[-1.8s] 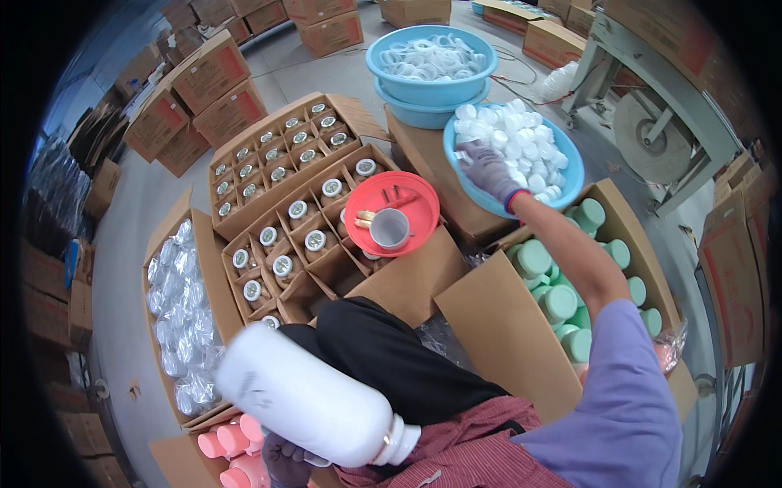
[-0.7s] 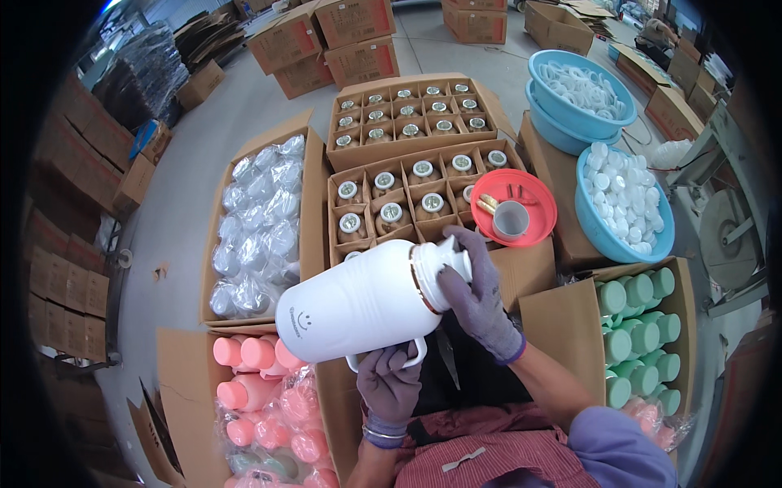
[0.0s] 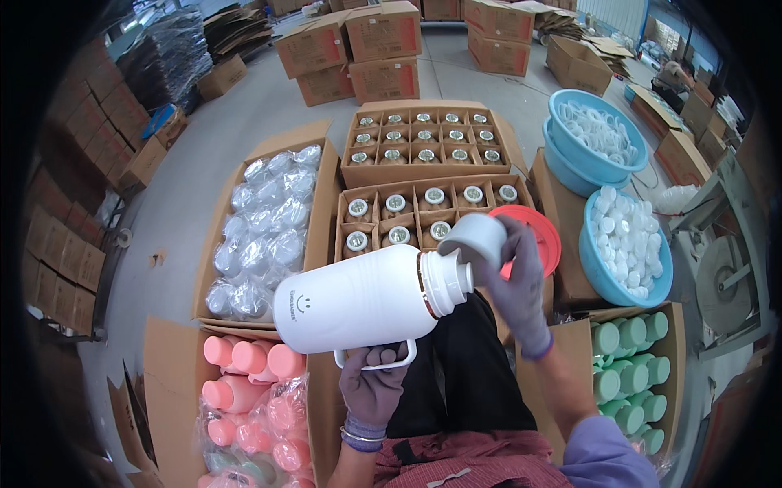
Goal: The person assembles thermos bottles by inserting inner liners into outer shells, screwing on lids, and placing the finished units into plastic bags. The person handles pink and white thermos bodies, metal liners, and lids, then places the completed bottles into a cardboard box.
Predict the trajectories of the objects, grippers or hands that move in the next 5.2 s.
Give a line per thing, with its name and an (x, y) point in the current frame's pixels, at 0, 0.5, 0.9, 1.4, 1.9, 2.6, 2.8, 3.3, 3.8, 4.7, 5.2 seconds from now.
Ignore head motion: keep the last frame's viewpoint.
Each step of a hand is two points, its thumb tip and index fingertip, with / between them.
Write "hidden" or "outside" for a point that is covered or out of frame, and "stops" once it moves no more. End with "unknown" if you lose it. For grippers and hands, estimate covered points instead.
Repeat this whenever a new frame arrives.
white thermos body: (364, 300) (361, 309) (459, 400) (459, 401) (459, 401) (459, 401) (459, 401) (322, 437) (247, 395) (263, 396) (263, 396)
gray cup lid: (474, 242) (466, 278) (452, 337) (448, 334) (448, 334) (448, 334) (448, 334) (244, 440) (214, 395) (250, 400) (250, 400)
clear plastic bag: (250, 301) (250, 301) (250, 301) (232, 265) (330, 212) (441, 307) (466, 363) (309, 442) (230, 393) (255, 390) (255, 390)
pink thermos body: (235, 394) (235, 394) (235, 394) (235, 394) (235, 394) (235, 394) (235, 394) (235, 394) (236, 394) (237, 394) (185, 373)
pink cup lid: (216, 394) (216, 394) (216, 394) (216, 394) (216, 394) (216, 394) (216, 394) (216, 394) (220, 394) (226, 393) (259, 349)
left hand: (359, 351)/(368, 348) (378, 371)/(391, 363) (388, 404)/(406, 395) (219, 268)/(223, 268) (295, 189)/(277, 157) (390, 422)/(390, 405) (382, 460)/(387, 438) (307, 467)/(311, 449) (254, 420)/(249, 415) (230, 405)/(213, 381) (239, 380)/(198, 334)
right hand: (486, 264)/(501, 238) (462, 274)/(452, 244) (439, 341)/(431, 313) (430, 268)/(423, 261) (366, 230)/(373, 220) (499, 416)/(506, 409) (503, 461)/(503, 456) (401, 444)/(385, 431) (352, 381)/(348, 372) (347, 377)/(342, 362) (247, 361)/(246, 333)

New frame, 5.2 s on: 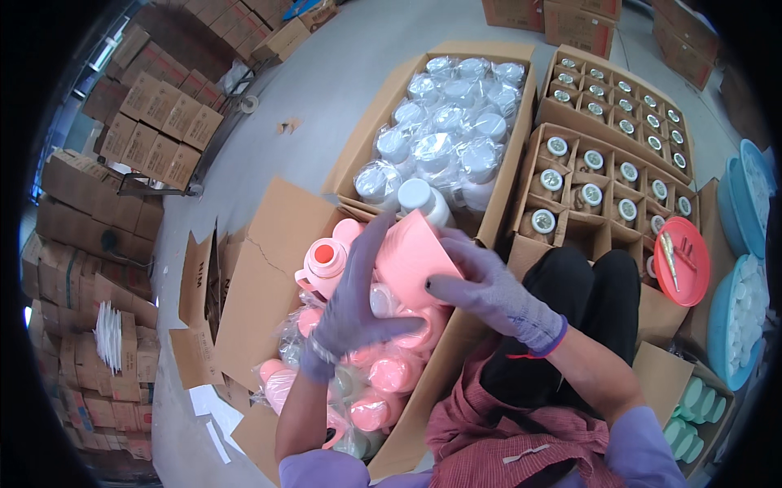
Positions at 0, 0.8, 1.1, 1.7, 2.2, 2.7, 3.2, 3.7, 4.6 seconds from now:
pink thermos body: (323, 270) (659, 276) (607, 370) (599, 378) stops
pink cup lid: (415, 259) (685, 267) stops
pink base cap with black center: hidden (717, 205) (621, 325) (635, 339) (648, 299) (501, 189) (483, 208) (586, 204) (578, 245)
silver thermos liner: (540, 224) (540, 224) (540, 224) (540, 224) (540, 224) (537, 223) (555, 209) (676, 262) (606, 350)
left hand: (396, 295)/(360, 225) (528, 331)/(535, 296) (599, 288)/(612, 279) (589, 318)/(608, 296) (637, 317)/(637, 275) (499, 207)/(486, 190) (480, 221)/(498, 216) (641, 252)/(643, 205) (554, 246)/(558, 221)
right hand: (436, 282)/(432, 242) (696, 266)/(694, 234) (629, 358)/(646, 327) (659, 347)/(677, 298) (684, 268)/(655, 253) (551, 231)/(545, 208) (556, 224)/(554, 184) (699, 282)/(724, 232) (607, 337)/(608, 313)

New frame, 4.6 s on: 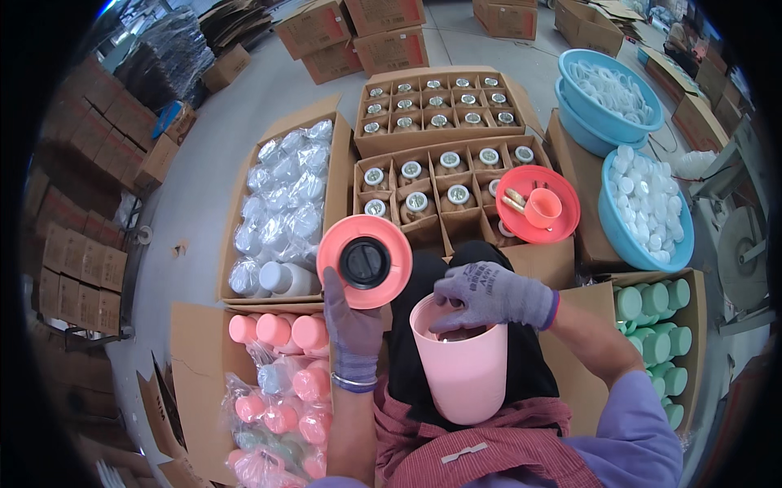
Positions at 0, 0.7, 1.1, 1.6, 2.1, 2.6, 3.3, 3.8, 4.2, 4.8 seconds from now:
pink thermos body: (462, 362) (463, 356) (463, 370) (487, 387) (516, 366) (532, 351) (459, 385) (385, 274) (388, 260) (377, 276)
pink base cap with black center: (364, 261) (453, 297) (446, 327) (524, 364) (573, 335) (591, 323) (485, 359) hidden hidden hidden
silver thermos liner: (461, 329) hidden hidden hidden hidden hidden hidden (439, 284) (462, 258) (435, 269)
white stopper: hidden hidden hidden hidden hidden hidden hidden hidden (505, 260) (474, 287)
left hand: (335, 274)/(345, 251) (437, 330)/(443, 288) (456, 365)/(445, 325) (479, 325)/(486, 314) (472, 373)/(482, 350) (471, 346)/(481, 330) (420, 386)/(428, 362) (360, 319)/(373, 302) (368, 313)/(379, 299) (366, 326)/(377, 318)
right hand: (443, 320)/(437, 298) (475, 266)/(459, 252) (443, 279)/(418, 303) (538, 413)/(529, 367) (566, 327)/(553, 293) (581, 288)/(565, 275) (505, 345)/(505, 326) (626, 228)/(625, 215) (514, 272)/(507, 241) (476, 303)/(485, 270)

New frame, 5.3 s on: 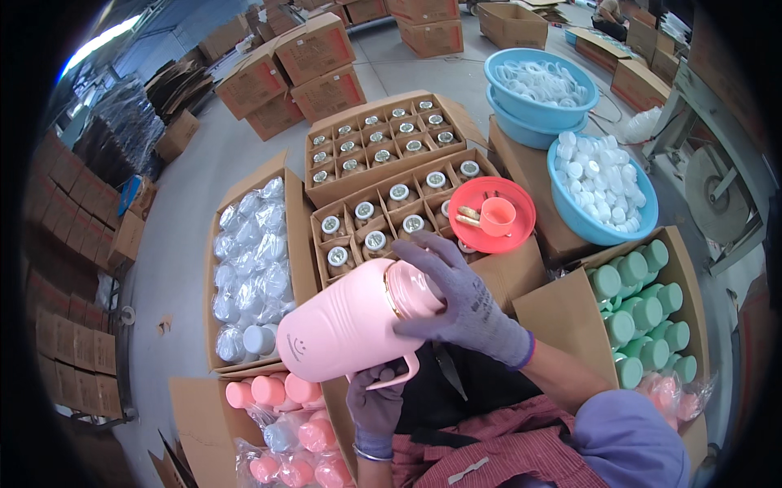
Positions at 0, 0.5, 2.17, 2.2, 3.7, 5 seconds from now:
pink thermos body: (354, 321) (359, 293) (467, 384) (466, 382) (463, 385) (259, 347)
pink cup lid: (497, 216) (499, 214) (445, 323) (444, 321) (446, 320) (220, 390)
pink base cap with black center: hidden (273, 306) hidden hidden hidden (294, 315)
white stopper: (437, 288) (453, 256) hidden hidden hidden hidden
clear plastic bag: (231, 344) (231, 344) (230, 348) (229, 348) (378, 228) (249, 362)
left hand: (362, 376)/(362, 362) (356, 342)/(356, 329) (247, 353)/(223, 354) (249, 355)/(224, 357) (366, 282)/(370, 268) (273, 392)/(278, 385)
right hand: (400, 316)/(401, 248) (481, 229)/(500, 193) (407, 310)/(402, 314) (408, 305)/(403, 309) (438, 245)/(432, 228) (322, 343)/(312, 334)

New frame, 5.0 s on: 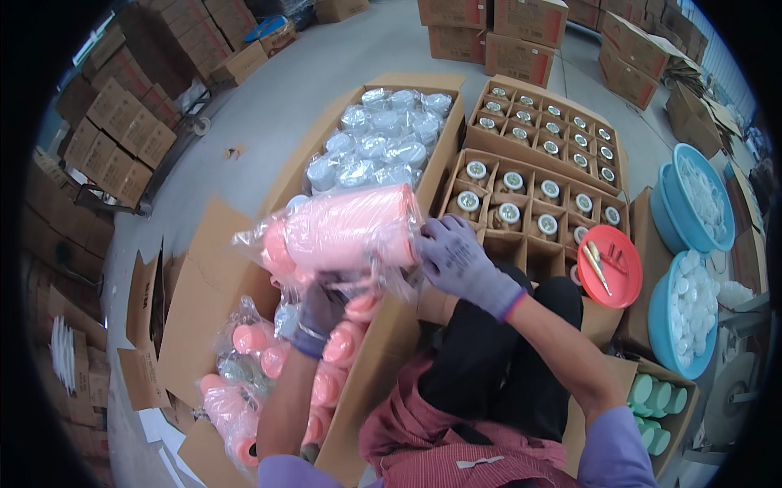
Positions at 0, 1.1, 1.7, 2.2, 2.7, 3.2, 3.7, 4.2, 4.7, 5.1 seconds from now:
pink thermos body: (348, 229) (379, 239) stops
pink cup lid: (276, 245) (380, 230) stops
clear plastic bag: (332, 238) (383, 226) stops
white thermos body: hidden hidden (330, 186) (510, 367) (516, 382) (504, 386) (510, 380) stops
gray cup lid: hidden (390, 175) (609, 260) (610, 273) stops
gray base cap with black center: hidden hidden hidden (537, 308) (554, 322) (536, 332) (558, 326) (555, 321) (533, 232) (475, 207)
left hand: (323, 278)/(334, 275) (374, 187)/(358, 153) (304, 168)/(285, 139) (498, 279)/(517, 273) (498, 312)/(526, 292) (534, 292)/(553, 282) (488, 307)/(509, 278) (538, 321)/(530, 268) (516, 255)/(514, 231) (478, 214)/(475, 205)
right hand: (426, 270)/(423, 255) (411, 211)/(411, 189) (588, 257)/(601, 239) (547, 342)/(560, 313) (573, 345)/(573, 308) (537, 374)/(551, 355) (603, 323)/(608, 290) (607, 319)/(595, 288) (575, 237)/(584, 232) (526, 238)/(535, 224)

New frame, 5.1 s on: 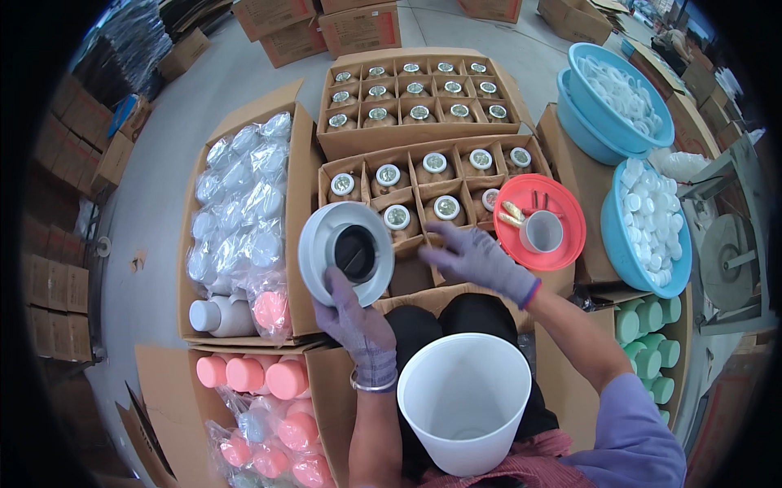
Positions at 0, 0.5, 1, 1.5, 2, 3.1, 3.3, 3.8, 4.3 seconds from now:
white thermos body: (464, 403) (464, 403) (464, 403) (464, 403) (467, 411) (528, 410) (506, 438) (520, 424) (527, 407)
gray base cap with black center: (346, 254) (385, 237) (335, 244) (339, 334) (466, 354) (591, 370) (578, 453) (580, 391) (610, 376)
silver thermos liner: (446, 210) (449, 200) (460, 264) (467, 392) hidden hidden hidden hidden hidden
left hand: (347, 271)/(343, 255) (359, 253)/(382, 231) (404, 270)/(402, 232) (310, 359)/(347, 330) (456, 400)/(461, 356) (476, 409)/(485, 409) (479, 401)/(492, 406) (481, 455)/(482, 427) (490, 402)/(506, 399)
right hand: (425, 252)/(433, 223) (446, 208)/(448, 172) (503, 345)/(508, 272) (462, 390)/(452, 371) (517, 328)/(486, 317) (590, 384)/(560, 353) outside/(519, 465) (565, 370)/(544, 374) (623, 372)/(585, 342)

